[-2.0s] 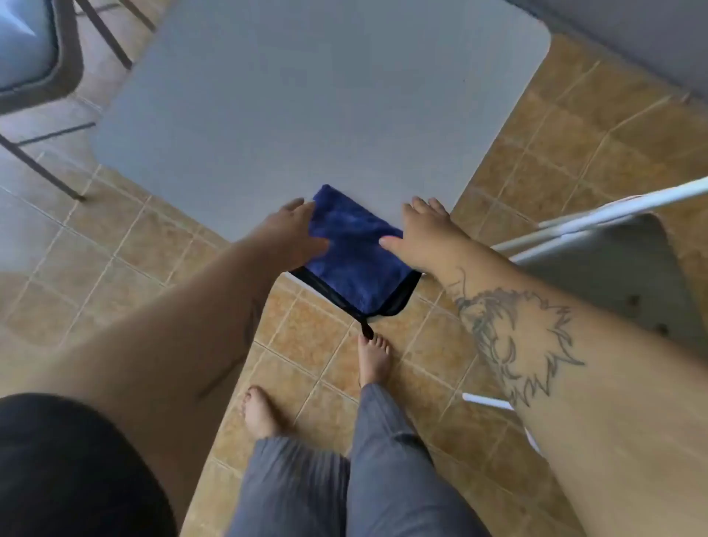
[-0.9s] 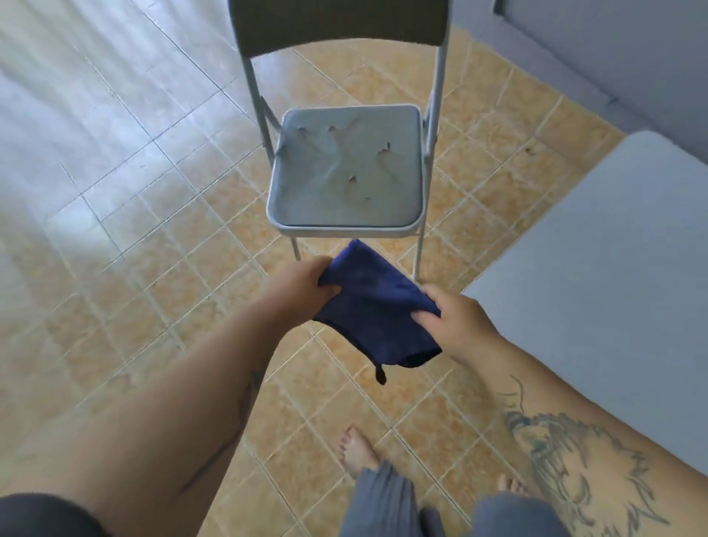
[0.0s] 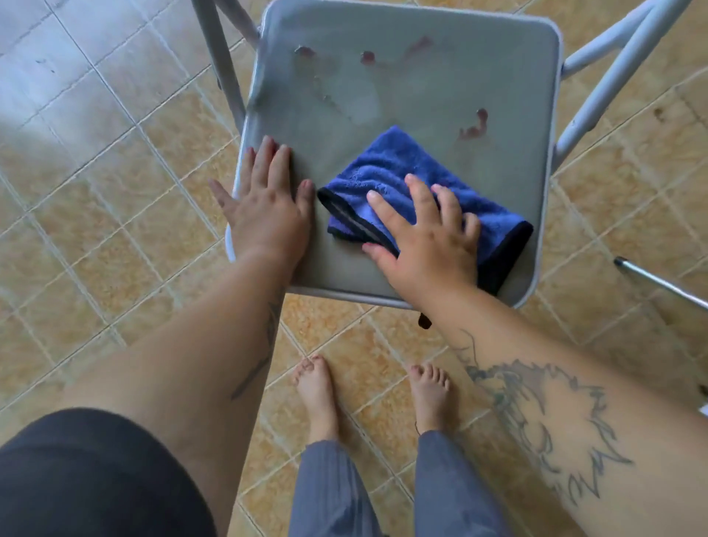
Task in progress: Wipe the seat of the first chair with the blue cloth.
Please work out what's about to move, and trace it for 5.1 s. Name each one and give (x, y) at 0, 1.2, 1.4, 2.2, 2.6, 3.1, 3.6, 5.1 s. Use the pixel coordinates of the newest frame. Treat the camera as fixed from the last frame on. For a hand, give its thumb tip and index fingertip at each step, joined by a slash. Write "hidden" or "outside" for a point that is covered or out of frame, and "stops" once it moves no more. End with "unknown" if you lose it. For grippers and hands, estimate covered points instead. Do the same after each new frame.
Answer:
blue cloth with black trim: (420, 210) (312, 44) (313, 68) (316, 254) (506, 182) (468, 218) (296, 250) (301, 146)
left hand: (305, 179)/(282, 149) (306, 182)/(280, 146) (307, 183)/(280, 145) (204, 241)/(177, 218) (266, 183)/(245, 152) (224, 179)/(211, 153) (156, 183)/(144, 160) (185, 180)/(146, 152)
right hand: (368, 246)/(378, 195) (269, 53)/(270, 12) (278, 86)/(271, 55) (304, 300)/(283, 257) (480, 186)/(503, 153) (451, 232)/(447, 191) (281, 289)/(257, 251) (268, 163)/(260, 131)

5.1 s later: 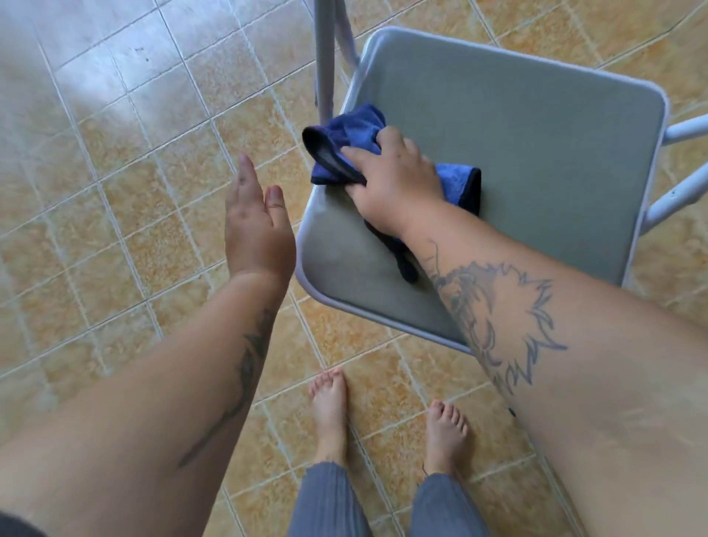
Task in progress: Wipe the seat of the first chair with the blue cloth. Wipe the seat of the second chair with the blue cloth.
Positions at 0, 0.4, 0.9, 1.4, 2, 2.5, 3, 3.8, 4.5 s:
blue cloth with black trim: (382, 172) (437, 321) (585, 296) outside hidden hidden outside outside outside
left hand: (270, 187)/(239, 154) (337, 221)/(305, 181) (424, 282)/(384, 219) outside/(615, 316) unknown
right hand: (347, 182)/(344, 151) (426, 361)/(394, 322) (576, 308)/(582, 264) outside unknown

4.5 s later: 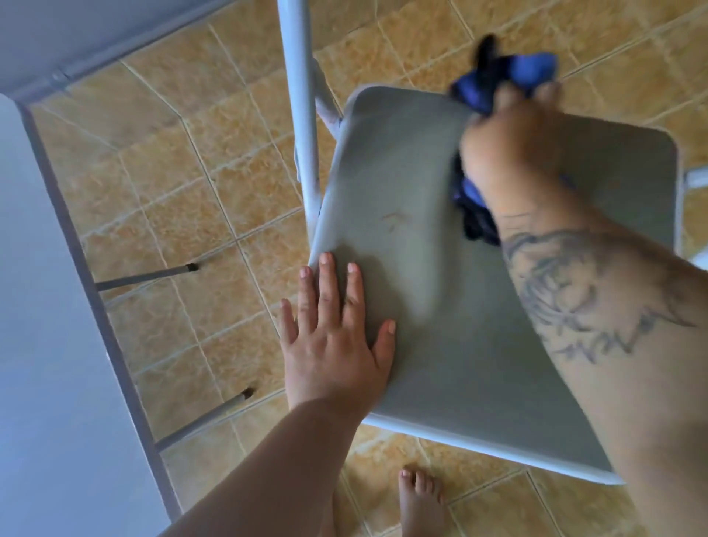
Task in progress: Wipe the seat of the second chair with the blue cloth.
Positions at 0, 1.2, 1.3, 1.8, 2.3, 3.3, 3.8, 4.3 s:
blue cloth with black trim: (500, 127) (375, 160) (380, 174) (384, 181) (362, 176) (478, 136) (617, 187) (386, 294)
left hand: (381, 321)/(344, 270) (381, 321)/(345, 269) (383, 320)/(346, 269) (384, 322)/(346, 270) (383, 321)/(345, 269) (379, 324)/(344, 273) (382, 320)/(345, 270) (257, 309)/(217, 265)
right hand: (487, 117)/(504, 96) (350, 150)/(347, 137) (343, 165)/(341, 161) (360, 156)/(354, 147) (347, 188)/(343, 173) (461, 126)/(465, 116) (615, 173)/(636, 158) (357, 320)/(345, 286)

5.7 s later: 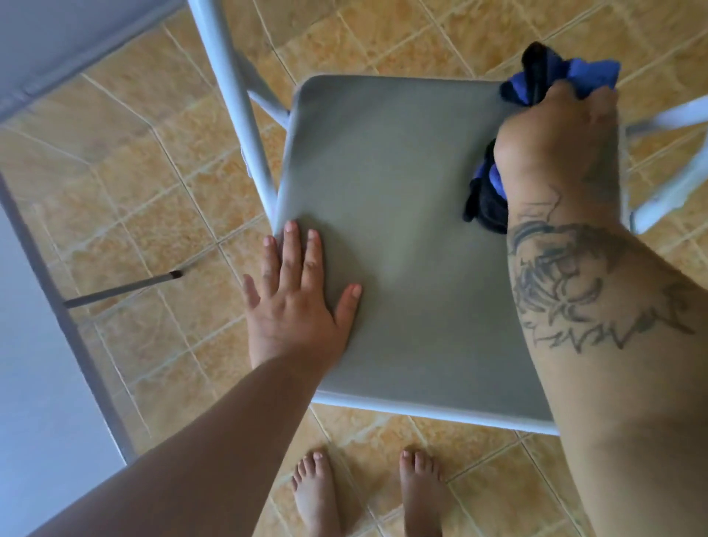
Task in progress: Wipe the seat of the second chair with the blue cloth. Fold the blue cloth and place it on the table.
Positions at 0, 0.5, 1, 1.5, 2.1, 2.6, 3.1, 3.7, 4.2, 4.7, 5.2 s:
blue cloth with black trim: (537, 127) (388, 201) (458, 352) (358, 395) outside outside outside outside outside outside outside
left hand: (351, 283)/(308, 235) (346, 282)/(291, 235) (411, 294)/(394, 218) (308, 434)/(282, 396) outside outside outside outside outside outside outside
right hand: (497, 125)/(507, 101) (383, 207)/(360, 194) (484, 355)/(486, 286) (436, 378)/(431, 352) outside outside outside outside outside/(71, 522) outside outside/(95, 513)

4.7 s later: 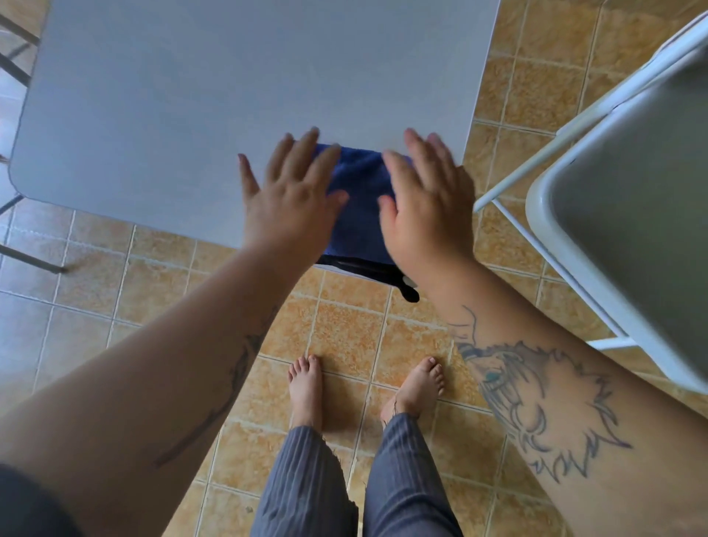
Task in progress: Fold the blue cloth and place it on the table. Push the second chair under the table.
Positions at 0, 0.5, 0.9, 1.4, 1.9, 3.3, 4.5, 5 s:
white-framed padded folding chair: (631, 205) (631, 205) (631, 205) (631, 205) (631, 205) (561, 174) (533, 147) (533, 147)
left hand: (341, 190)/(330, 147) (343, 223)/(313, 157) (637, 157)/(642, 20) unknown
right hand: (388, 198)/(394, 156) (430, 219)/(464, 165) outside unknown

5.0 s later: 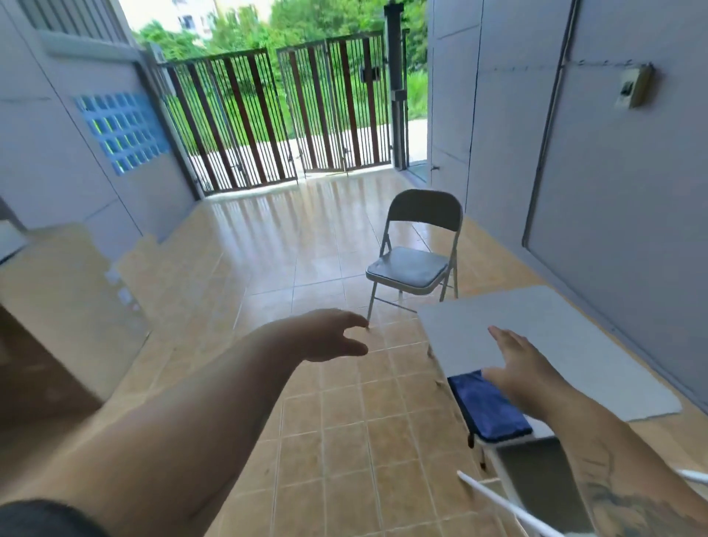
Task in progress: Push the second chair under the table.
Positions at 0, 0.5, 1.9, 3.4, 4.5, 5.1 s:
gray padded folding chair: (414, 257) (414, 257) (414, 257) (411, 255) (453, 253) (463, 267)
left hand: (366, 346)/(366, 318) (312, 232)/(313, 217) (333, 148)/(341, 143) (442, 192)/(440, 201) (458, 190)/(466, 196) (462, 198)/(469, 207)
right hand: (488, 366)/(490, 324) (379, 228)/(384, 209) (361, 164)/(367, 162) (418, 198)/(425, 205) (438, 187)/(439, 198) (434, 204)/(445, 209)

